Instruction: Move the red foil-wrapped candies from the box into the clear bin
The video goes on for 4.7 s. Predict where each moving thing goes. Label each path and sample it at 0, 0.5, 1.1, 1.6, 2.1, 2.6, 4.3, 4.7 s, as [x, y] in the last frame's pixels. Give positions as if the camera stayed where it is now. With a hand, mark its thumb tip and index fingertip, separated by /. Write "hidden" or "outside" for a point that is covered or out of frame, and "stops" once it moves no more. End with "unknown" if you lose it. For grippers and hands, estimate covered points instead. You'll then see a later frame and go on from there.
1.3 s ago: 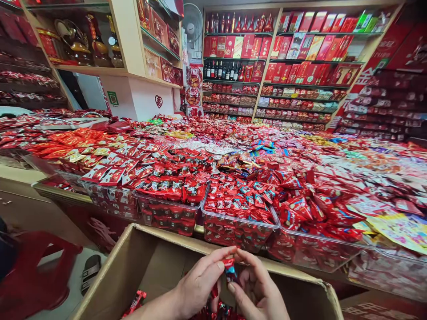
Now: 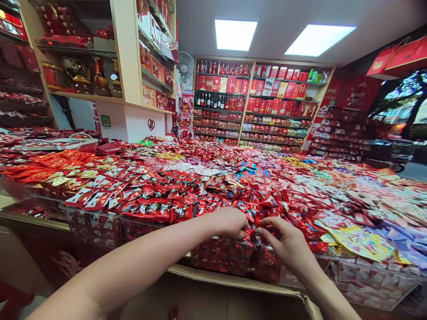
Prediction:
red foil candy with blue patch: [255, 233] [248, 230] [242, 225] [245, 225] [244, 228] hidden hidden hidden
red foil candy with blue patch: hidden hidden hidden hidden hidden hidden [201, 263] [238, 212]
left hand: [242, 234]/[239, 237] [240, 237]/[239, 238] [234, 230]/[233, 233] [238, 236]/[237, 236] [234, 229]/[245, 229] [235, 229]/[250, 220] [195, 275]/[197, 258] unknown
right hand: [260, 228]/[258, 226] [252, 225]/[251, 227] [250, 232]/[247, 230] [254, 235]/[250, 235] [254, 234]/[245, 232] [246, 236]/[244, 240] unknown

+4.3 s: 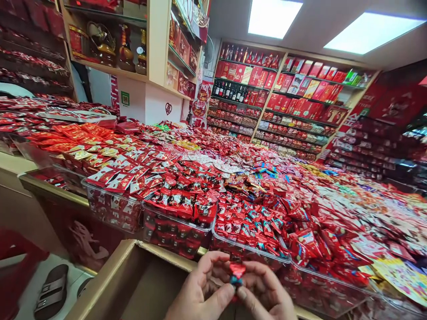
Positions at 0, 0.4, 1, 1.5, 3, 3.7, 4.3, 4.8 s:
red foil candy with blue patch: [236, 274] [269, 219] [270, 221] [261, 224] hidden hidden hidden hidden

